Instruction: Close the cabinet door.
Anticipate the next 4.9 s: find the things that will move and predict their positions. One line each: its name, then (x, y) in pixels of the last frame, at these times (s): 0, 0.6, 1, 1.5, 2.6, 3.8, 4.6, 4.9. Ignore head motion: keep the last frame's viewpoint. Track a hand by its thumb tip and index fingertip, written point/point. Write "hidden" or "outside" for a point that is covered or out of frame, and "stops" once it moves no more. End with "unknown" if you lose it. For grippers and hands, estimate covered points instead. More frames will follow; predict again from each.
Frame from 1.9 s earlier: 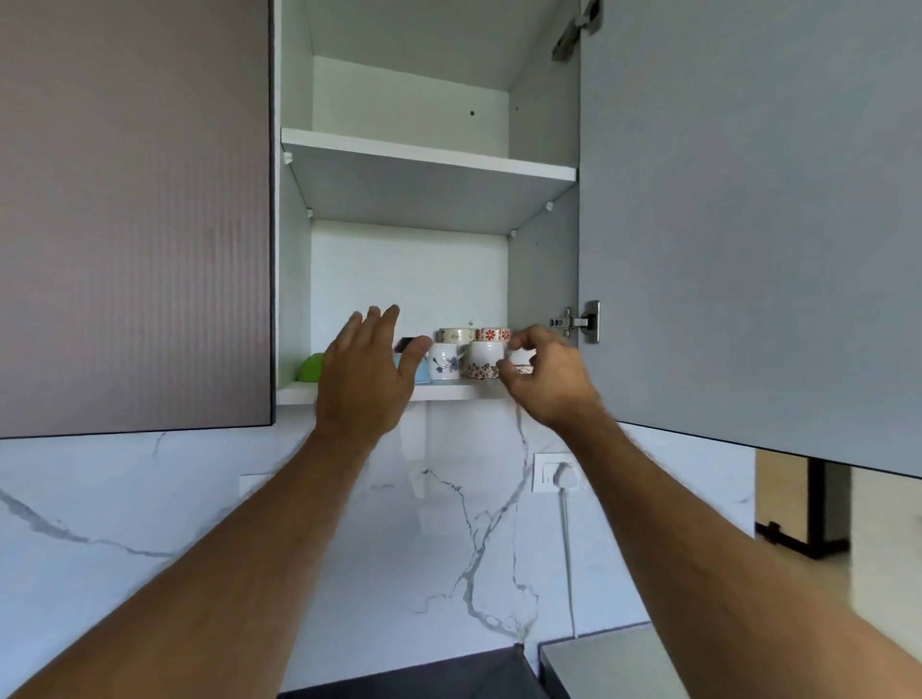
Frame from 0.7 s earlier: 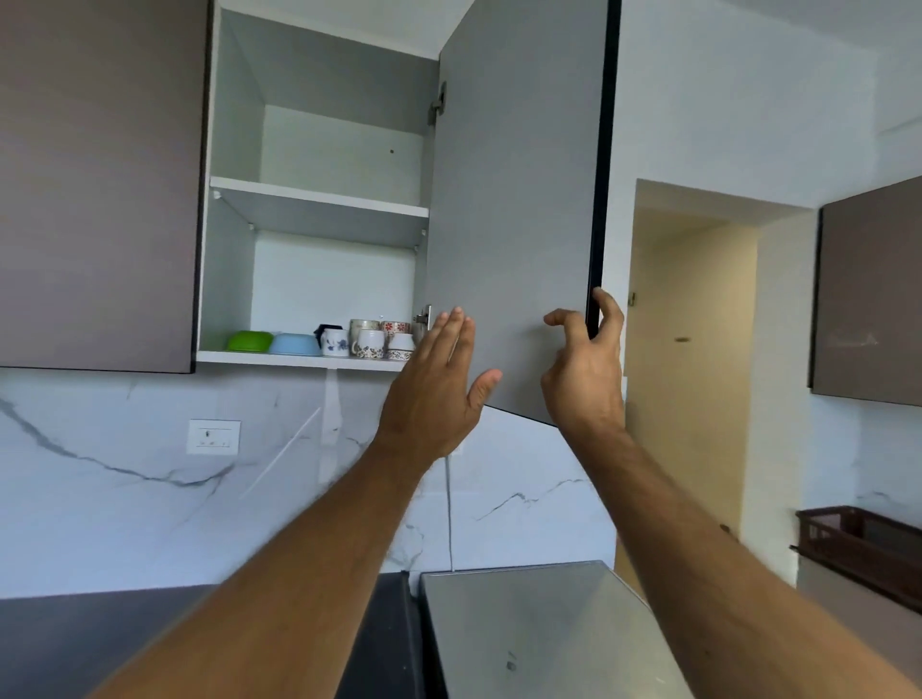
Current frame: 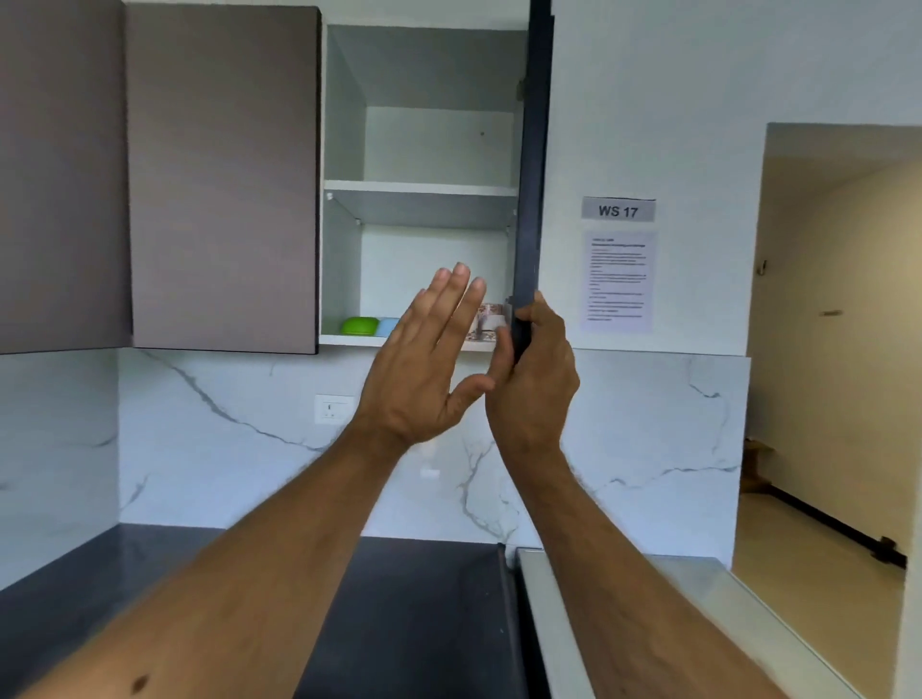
brown cabinet door with paper drawing: (533, 166) (419, 173) (410, 188) (418, 187) (426, 188) stops
left hand: (496, 367)/(477, 285) (382, 344)/(370, 280) (359, 332)/(336, 280) (338, 340)/(318, 298) (293, 328)/(276, 283) unknown
right hand: (507, 324)/(520, 310) (367, 343)/(378, 308) (368, 344)/(385, 311) (377, 347)/(385, 322) (334, 330)/(351, 292) outside unknown

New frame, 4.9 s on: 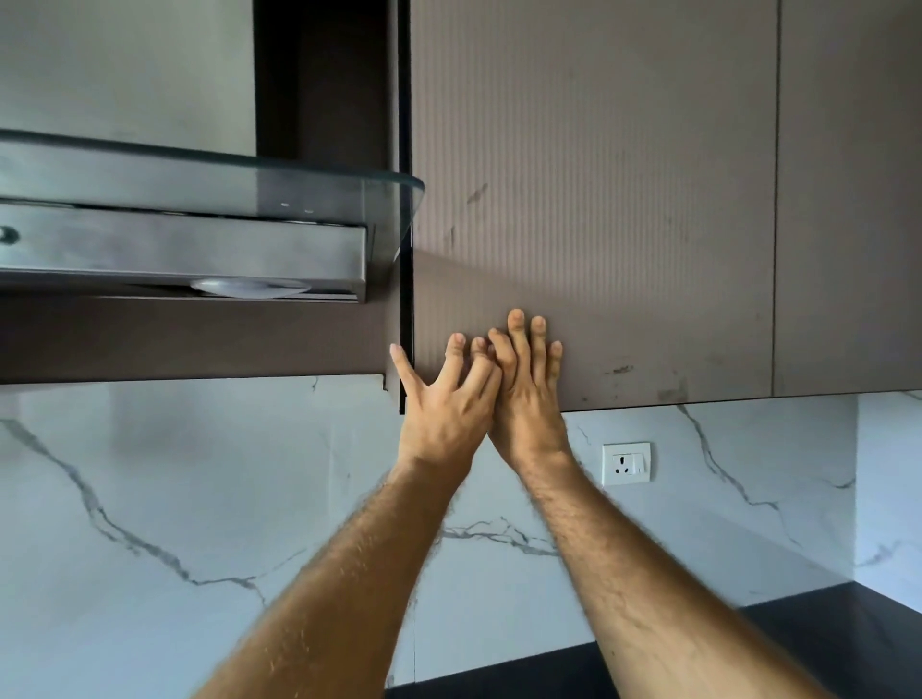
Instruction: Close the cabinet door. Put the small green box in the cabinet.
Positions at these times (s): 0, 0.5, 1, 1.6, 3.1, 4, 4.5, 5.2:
plain brown cabinet door: (594, 166) (716, 106) outside outside outside stops
left hand: (468, 399)/(480, 350) (611, 459)/(605, 377) unknown
right hand: (491, 393)/(496, 332) (578, 413)/(642, 324) outside outside unknown

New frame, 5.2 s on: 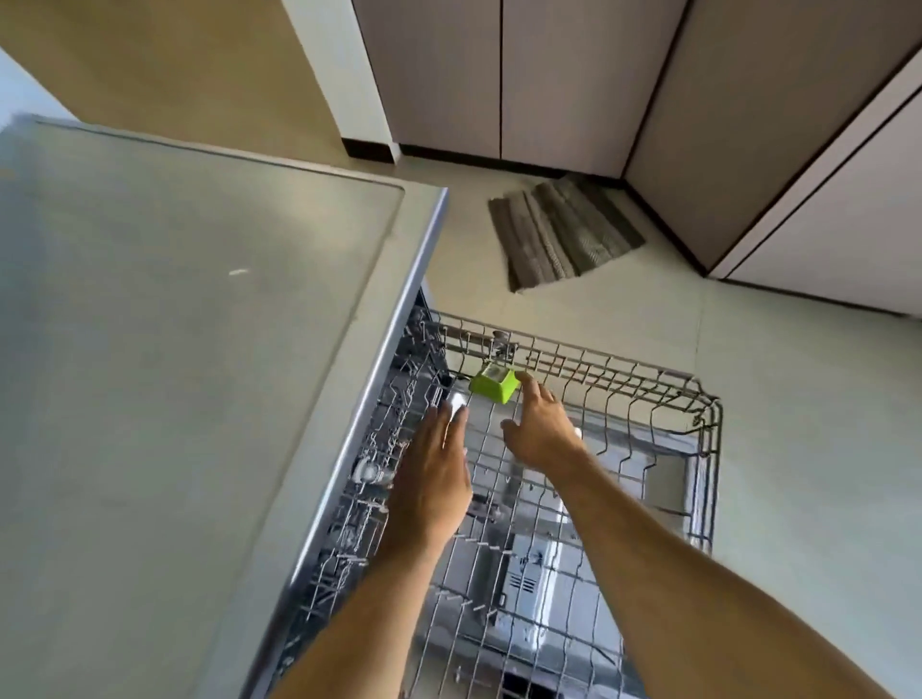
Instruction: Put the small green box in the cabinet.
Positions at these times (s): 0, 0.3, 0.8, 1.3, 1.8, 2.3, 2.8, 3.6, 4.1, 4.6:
small green box: (494, 383) (494, 383) (490, 382) (546, 439) (646, 607) hidden hidden hidden hidden hidden
left hand: (452, 447)/(457, 397) (448, 434)/(459, 390) (443, 438)/(453, 387) (462, 465)/(461, 419) outside/(516, 688) unknown
right hand: (510, 421)/(525, 370) (480, 402)/(516, 366) (475, 390)/(510, 381) (526, 467)/(561, 425) outside/(663, 543) unknown

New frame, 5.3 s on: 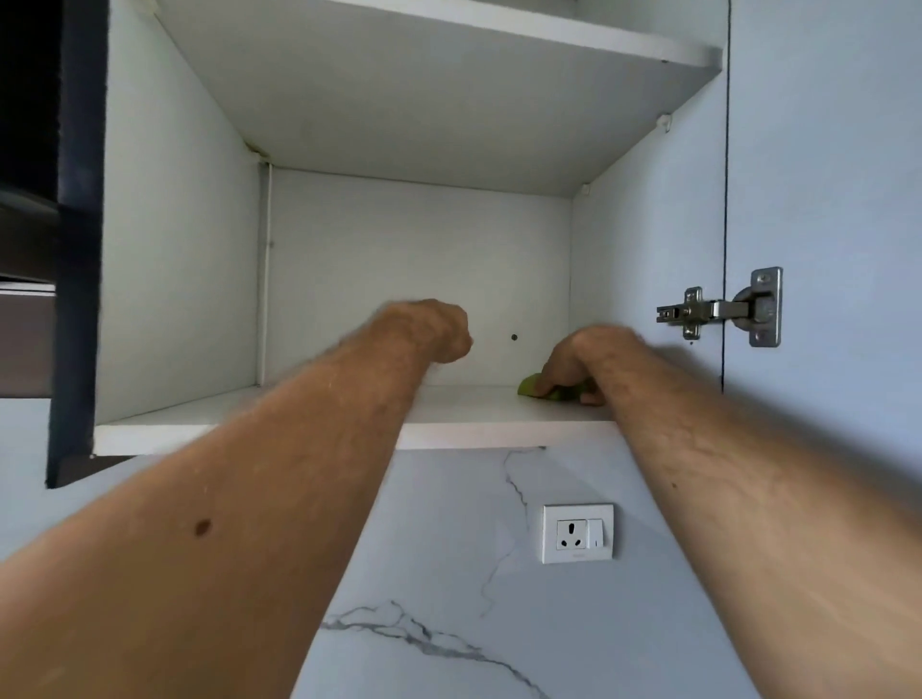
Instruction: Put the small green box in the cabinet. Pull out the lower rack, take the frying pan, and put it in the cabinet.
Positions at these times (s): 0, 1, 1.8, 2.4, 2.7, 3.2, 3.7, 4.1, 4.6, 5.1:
left hand: (460, 337)/(448, 328) (461, 373)/(471, 359) (462, 370)/(477, 359) (484, 361)/(490, 350) (468, 352)/(493, 338) (540, 312)/(549, 300) (813, 598)/(853, 521) unknown
right hand: (533, 390)/(568, 389) (553, 371)/(565, 374) (544, 379)/(573, 380) (556, 384)/(569, 382) (545, 372)/(564, 368) (619, 393)/(633, 390) outside unknown

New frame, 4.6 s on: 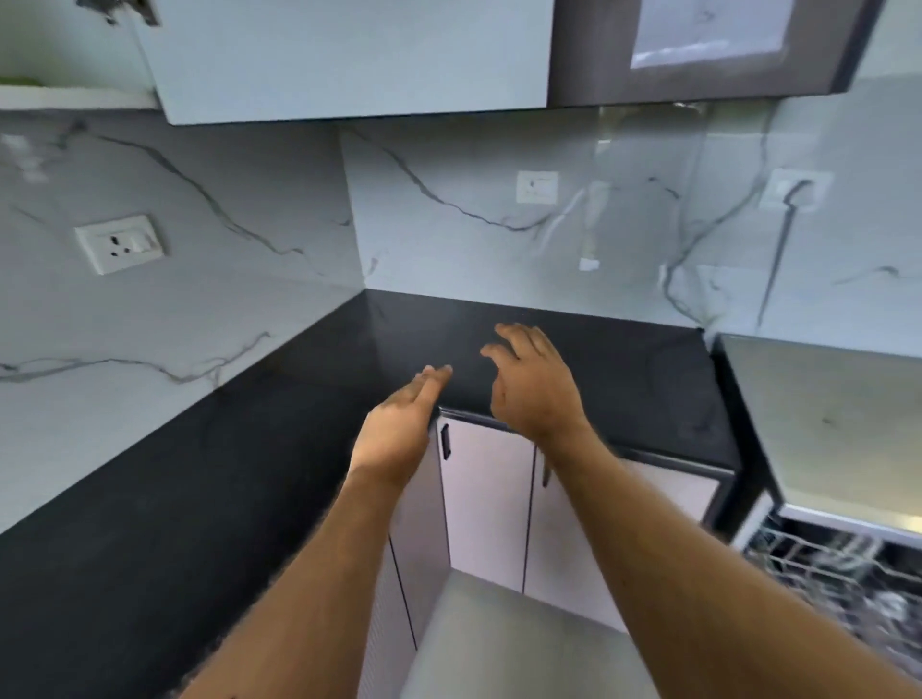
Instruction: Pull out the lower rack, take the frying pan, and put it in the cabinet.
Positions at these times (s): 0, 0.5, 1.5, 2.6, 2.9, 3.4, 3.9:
empty wire upper dishwasher rack: (850, 598) (850, 598) (850, 598) (850, 598) outside outside outside
left hand: (403, 410)/(439, 355) (538, 575)/(588, 543) outside outside outside outside (908, 682)/(916, 692)
right hand: (514, 384)/(496, 356) (676, 597)/(653, 550) outside outside outside outside outside

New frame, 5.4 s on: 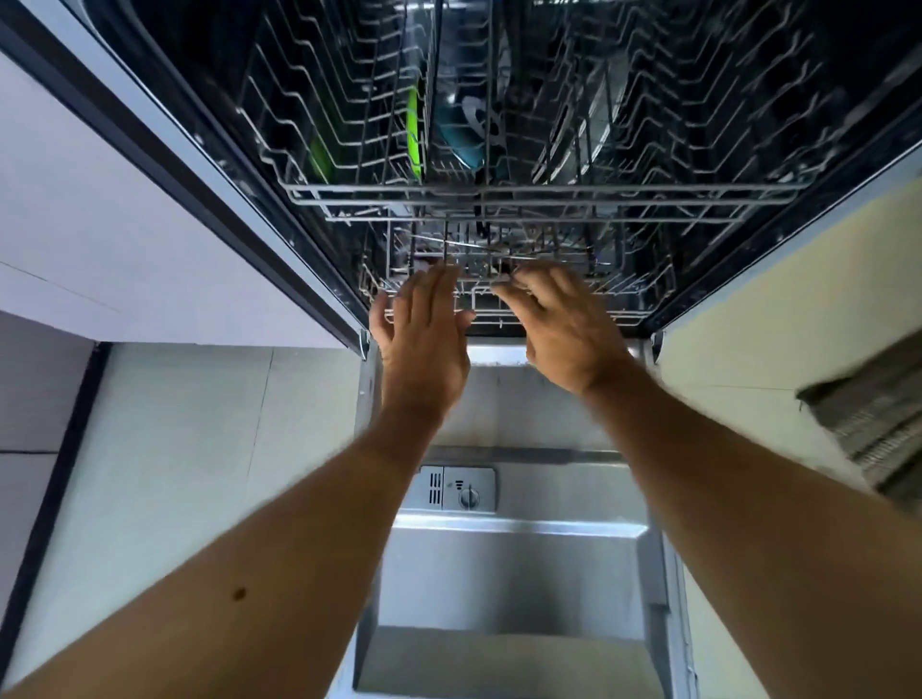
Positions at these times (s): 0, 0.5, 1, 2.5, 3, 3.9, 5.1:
wire lower dishwasher rack with plates: (511, 231) (510, 234) (512, 255) (521, 485) (517, 477) stops
dark teal frying pan: (470, 133) (470, 133) (470, 133) (470, 133) (470, 133) (472, 370) outside
left hand: (457, 312)/(445, 269) (474, 317)/(457, 286) (462, 349)/(447, 313) (461, 628)/(450, 570) (453, 567)/(441, 515) (452, 436)/(438, 402) unknown
right hand: (542, 324)/(508, 279) (532, 307)/(520, 266) (528, 343)/(518, 315) (501, 665)/(523, 698) (488, 569)/(497, 585) (471, 459)/(474, 467) unknown

